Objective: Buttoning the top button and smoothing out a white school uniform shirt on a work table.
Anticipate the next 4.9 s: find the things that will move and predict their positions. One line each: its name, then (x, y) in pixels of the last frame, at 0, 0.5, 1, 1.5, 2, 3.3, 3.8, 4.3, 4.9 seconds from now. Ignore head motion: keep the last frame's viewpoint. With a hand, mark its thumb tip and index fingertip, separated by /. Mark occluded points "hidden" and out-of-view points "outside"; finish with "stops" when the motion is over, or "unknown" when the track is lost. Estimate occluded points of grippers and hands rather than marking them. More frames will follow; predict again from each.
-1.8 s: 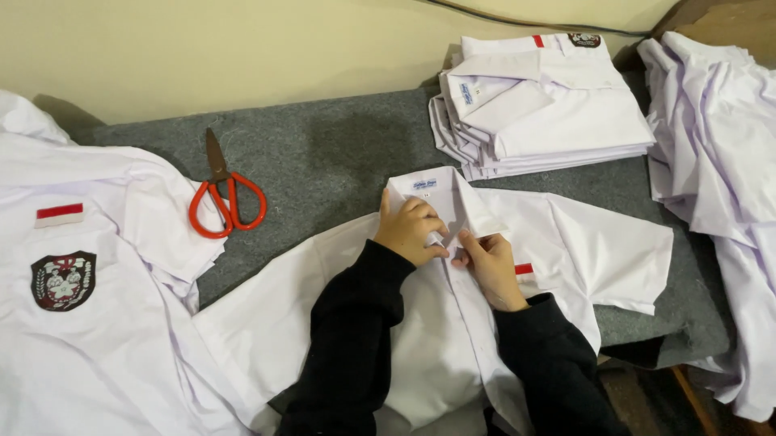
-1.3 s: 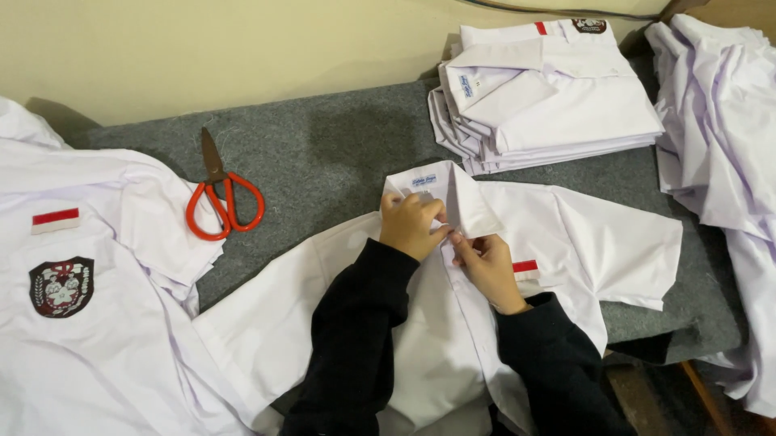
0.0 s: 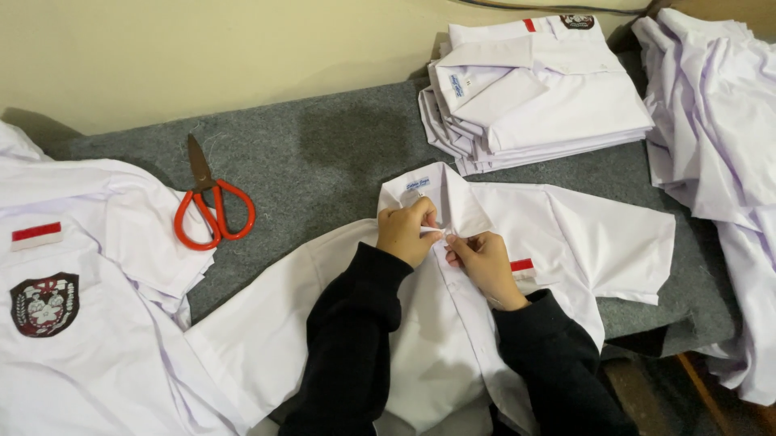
left hand: (440, 237)/(432, 224) (442, 230)/(427, 221) (443, 232)/(427, 226) (445, 233)/(432, 226) (440, 230)/(431, 224) (418, 211)/(417, 203) (408, 201)/(411, 198) (422, 223)/(424, 220) (425, 237)/(427, 225)
right hand: (451, 237)/(449, 249) (451, 234)/(450, 242) (447, 235)/(450, 242) (448, 237)/(448, 244) (441, 239)/(454, 246) (436, 233)/(444, 228) stops

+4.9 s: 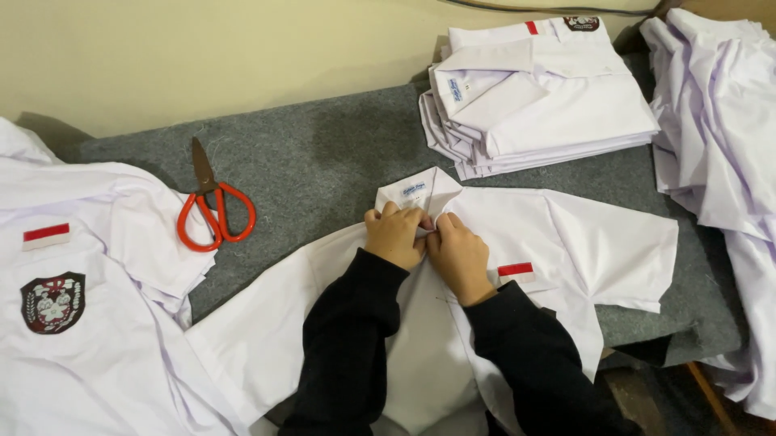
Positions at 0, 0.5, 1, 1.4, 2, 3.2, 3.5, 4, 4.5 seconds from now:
left hand: (422, 241)/(424, 230) (434, 239)/(433, 225) (438, 242)/(432, 229) (430, 242)/(424, 231) (426, 236)/(423, 226) (428, 223)/(413, 209) (432, 232)/(413, 208) (431, 233)/(425, 215) (430, 234)/(423, 215)

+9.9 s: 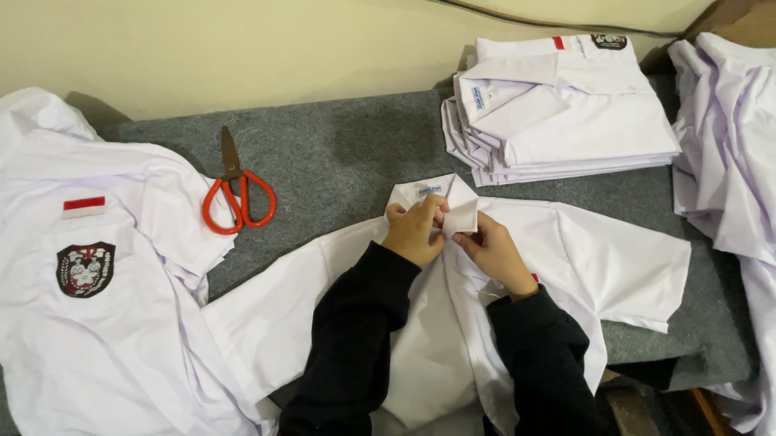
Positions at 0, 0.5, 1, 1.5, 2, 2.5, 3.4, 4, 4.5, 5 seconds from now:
right hand: (455, 238)/(459, 226) (451, 235)/(458, 225) (440, 246)/(454, 230) (489, 212)/(494, 206) (456, 227)/(452, 211) (438, 262)/(449, 255) (450, 256)/(453, 249) (437, 249)/(453, 247) (438, 249)/(439, 246) (442, 249)/(445, 245)

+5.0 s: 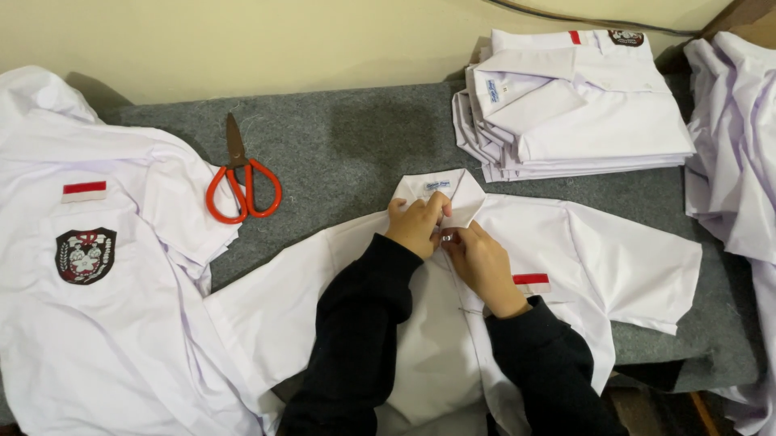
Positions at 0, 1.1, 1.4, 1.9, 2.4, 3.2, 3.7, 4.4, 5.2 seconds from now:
left hand: (436, 235)/(445, 216) (442, 238)/(445, 215) (442, 233)/(447, 215) (448, 229)/(455, 224) (454, 227)/(441, 225) (462, 221)/(442, 225) (457, 220)/(441, 223) (397, 160)/(398, 162) (407, 185)/(399, 182)
right hand: (448, 244)/(451, 239) (462, 235)/(476, 234) (469, 232)/(477, 234) (494, 213)/(491, 204) (463, 197)/(458, 187) (475, 176)/(472, 174) (464, 201)/(457, 183) (436, 200)/(441, 199) (424, 215)/(436, 220)

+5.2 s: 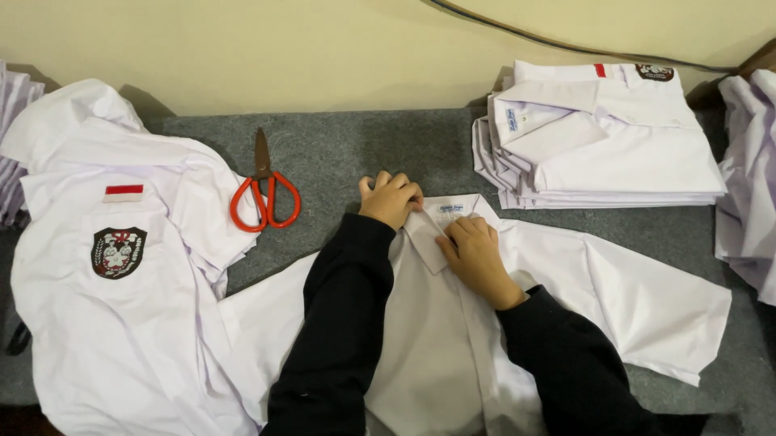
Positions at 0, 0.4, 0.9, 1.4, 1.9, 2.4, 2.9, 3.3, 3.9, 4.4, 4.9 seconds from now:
white short-sleeved uniform shirt: (458, 329) (458, 336) (451, 343) (456, 348) (455, 342) (454, 342) (456, 343) (459, 337) (463, 335) (462, 329) (459, 328)
left hand: (422, 207)/(415, 204) (382, 249)/(376, 230) (371, 238)/(361, 239) (386, 237)/(377, 230) (392, 230)/(391, 220) (393, 226)/(391, 226) (408, 213)/(411, 210) (434, 255)/(425, 218) (437, 261)/(423, 194) (449, 249)/(455, 233) (453, 249)/(445, 235)
right hand: (437, 239)/(448, 244) (438, 237)/(445, 233) (412, 210)/(426, 215) (406, 205)/(421, 215) (413, 198)/(424, 203) (404, 202)/(423, 209) (460, 191)/(459, 186) (453, 231)/(454, 220) (501, 209)/(499, 203) (460, 246)/(473, 210) (456, 260)/(460, 240)

